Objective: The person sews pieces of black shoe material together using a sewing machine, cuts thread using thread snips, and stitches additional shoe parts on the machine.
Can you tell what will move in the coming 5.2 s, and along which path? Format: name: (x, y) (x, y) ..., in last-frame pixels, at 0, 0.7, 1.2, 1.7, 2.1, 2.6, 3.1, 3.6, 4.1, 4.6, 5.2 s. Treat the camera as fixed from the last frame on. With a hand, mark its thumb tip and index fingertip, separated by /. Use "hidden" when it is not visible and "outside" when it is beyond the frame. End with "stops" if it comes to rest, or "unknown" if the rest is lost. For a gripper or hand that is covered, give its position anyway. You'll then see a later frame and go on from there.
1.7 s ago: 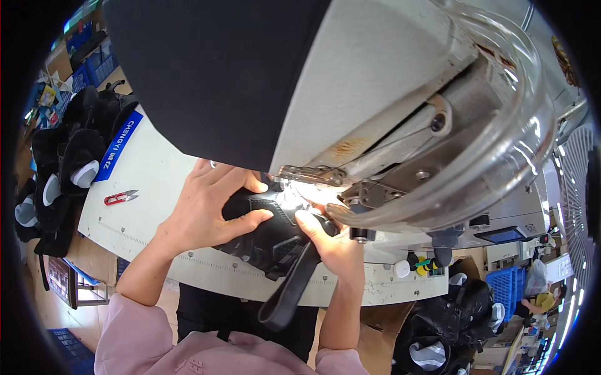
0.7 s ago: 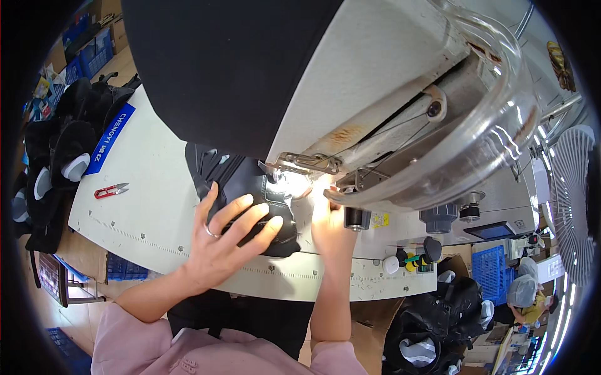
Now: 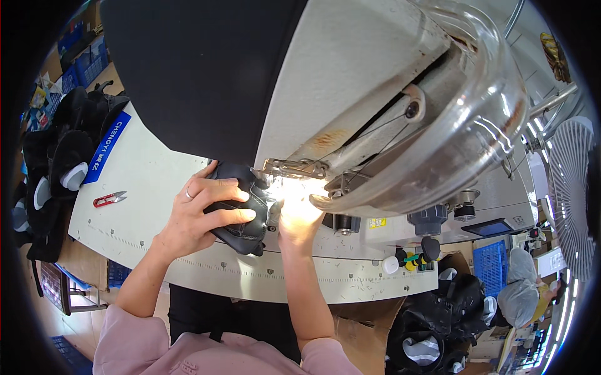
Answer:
left hand: (226, 224)/(249, 216) (230, 226)/(255, 216) (247, 245)/(270, 223) (247, 235)/(269, 218) (229, 212)/(255, 205) (238, 201)/(249, 193) (239, 197)/(254, 191) (232, 199)/(247, 189) (241, 200)/(252, 191) (227, 196)/(251, 182) (229, 191)/(251, 177)
right hand: (291, 187)/(294, 184) (295, 184)/(299, 176) (293, 188)/(291, 178) (290, 188)/(288, 180) (293, 190)/(296, 188) (289, 186)/(295, 186) (289, 190)/(301, 183) (272, 199)/(282, 186) (284, 190)/(295, 175) (292, 190)/(291, 178) (291, 184)/(288, 177)

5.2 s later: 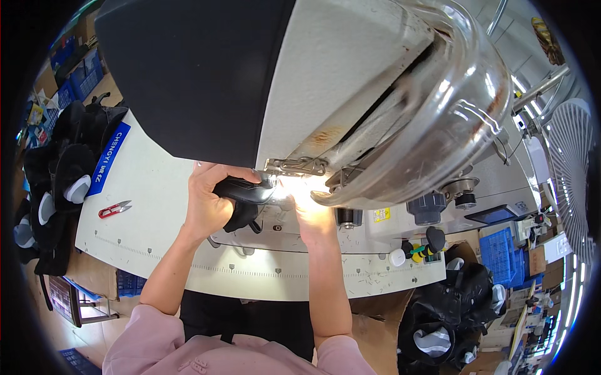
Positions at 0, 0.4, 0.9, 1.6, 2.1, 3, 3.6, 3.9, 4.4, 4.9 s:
black boot upper with white lining: (244, 197) (242, 205) (242, 211) (239, 206) (243, 202) (242, 195) (243, 200) (243, 193) (193, 160) (148, 254)
left hand: (231, 194)/(252, 178) (232, 223)/(248, 217) (237, 206)/(247, 202) (235, 202)/(248, 196) (242, 197)/(253, 191) (231, 194)/(256, 180) (229, 197)/(252, 186) (224, 188)/(247, 171) (177, 136)/(172, 106) (100, 187)/(145, 158)
right hand: (292, 182)/(289, 176) (293, 197)/(293, 189) (264, 212)/(268, 200) (261, 208)/(270, 187) (268, 206)/(279, 184) (277, 198)/(280, 181) (266, 206)/(272, 188) (291, 200)/(303, 188) (257, 224)/(254, 211) (175, 259)/(182, 244)

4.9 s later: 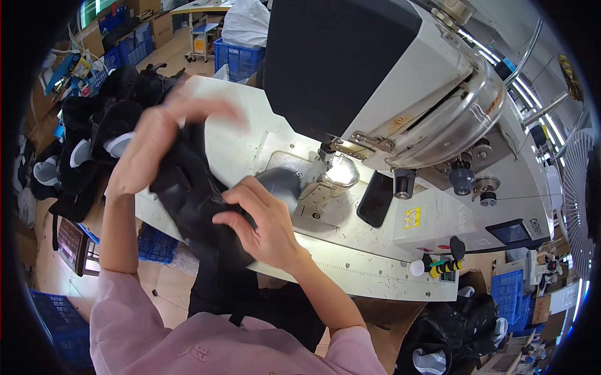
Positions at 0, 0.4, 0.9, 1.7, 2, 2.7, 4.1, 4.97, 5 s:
black boot upper with white lining: (199, 202) (278, 237) (275, 229) (273, 227) (274, 227) (279, 214) (375, 269) (347, 284) (349, 284)
red thread snips: (155, 168) (155, 168) (155, 168) (155, 168) (155, 168) (155, 168) (272, 258) (294, 212) (294, 212)
left hand: (185, 120)/(224, 113) (300, 162)/(291, 173) (300, 157)/(306, 147) (298, 157)/(302, 147) (293, 152)/(295, 143) (269, 134)/(273, 130) (267, 271)/(266, 249) (283, 211)/(293, 200) (284, 212)/(296, 202)
right hand: (218, 217)/(231, 204) (317, 211)/(317, 211) (313, 204)/(311, 203) (312, 205)/(316, 200) (316, 203)/(317, 203) (325, 196)/(323, 191) (316, 294)/(324, 290) (307, 330)/(311, 331) (307, 331)/(309, 331)

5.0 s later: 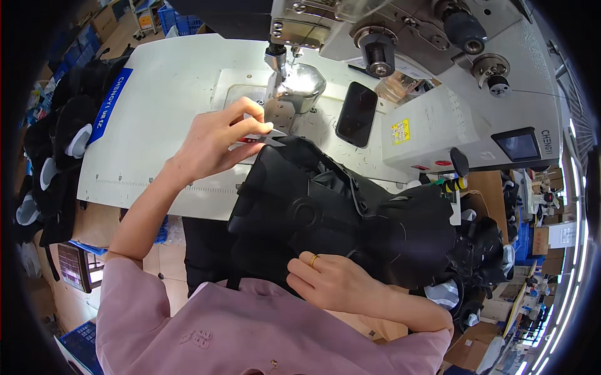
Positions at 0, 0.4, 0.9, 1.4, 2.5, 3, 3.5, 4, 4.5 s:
black boot upper with white lining: (343, 217) (340, 217) (361, 216) (360, 224) hidden hidden hidden hidden hidden
black boot upper with white lining: (76, 122) (76, 122) (76, 122) (76, 122) (76, 122) (74, 120) (44, 112) (200, 177) (236, 169)
red thread snips: (257, 139) (280, 137) (342, 219) hidden (154, 138) (147, 133) stops
left hand: (255, 146)/(264, 131) (278, 147)/(277, 135) (312, 236)/(322, 210) (340, 232)/(352, 215) (176, 143)/(174, 130) (66, 143)/(53, 135) (73, 151)/(69, 130) (128, 241)/(164, 195) (248, 85)/(249, 78)
right hand: (305, 280)/(307, 280) (303, 280)/(304, 281) (410, 199)/(452, 196) (400, 197)/(447, 193) (448, 211)/(452, 205) (425, 217)/(425, 211) (303, 124)/(292, 115) (216, 175)/(216, 157) (269, 172)/(266, 159)

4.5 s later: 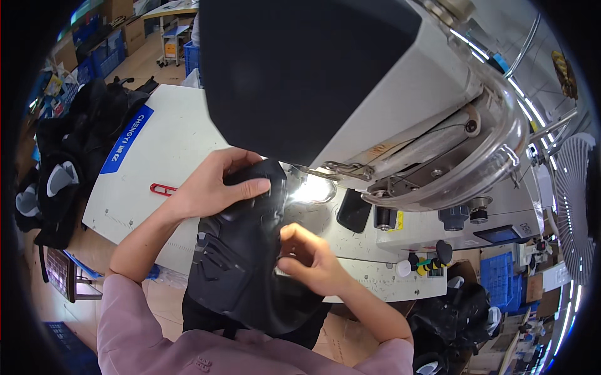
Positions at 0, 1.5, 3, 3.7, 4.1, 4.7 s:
black boot upper with white lining: (249, 251) (263, 247) (277, 239) (270, 234) (264, 229) (253, 224)
left hand: (269, 184)/(268, 169) (279, 173)/(281, 155) (202, 191)/(202, 170) (245, 328)/(253, 282) (261, 266)/(241, 202) (243, 209)/(237, 174)
right hand: (280, 262)/(278, 249) (289, 233)/(291, 214) (311, 215)/(319, 223) (306, 214)/(311, 219) (299, 215)/(301, 220) (285, 229)/(303, 208)

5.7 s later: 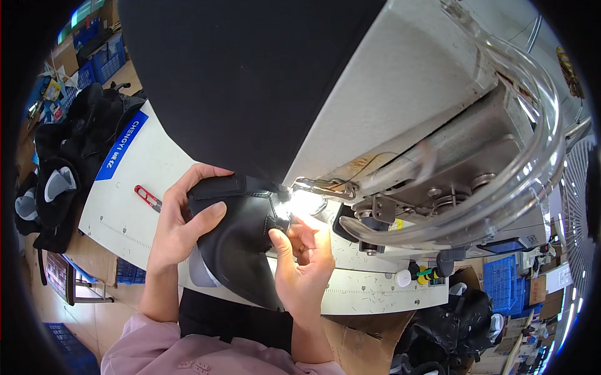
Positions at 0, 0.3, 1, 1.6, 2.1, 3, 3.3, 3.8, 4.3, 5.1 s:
black boot upper with white lining: (239, 234) (256, 240) (270, 238) (250, 235) (244, 226) (234, 215) (233, 214) (253, 233) (257, 242) (261, 245)
left hand: (223, 209)/(226, 178) (238, 225)/(237, 198) (261, 252)/(250, 232) (235, 202)/(238, 182) (244, 195)/(245, 159) (235, 170)/(242, 154) (236, 169)/(243, 153) (243, 208)/(237, 175) (285, 215)/(261, 195) (271, 189)/(263, 171)
right hand: (276, 237)/(293, 224) (293, 235)/(305, 218) (303, 228)/(309, 229) (287, 226)/(304, 212) (277, 237)/(303, 216) (268, 227)/(303, 207) (268, 228)/(300, 207) (288, 239)/(306, 223) (302, 236)/(323, 242) (300, 239)/(323, 246)

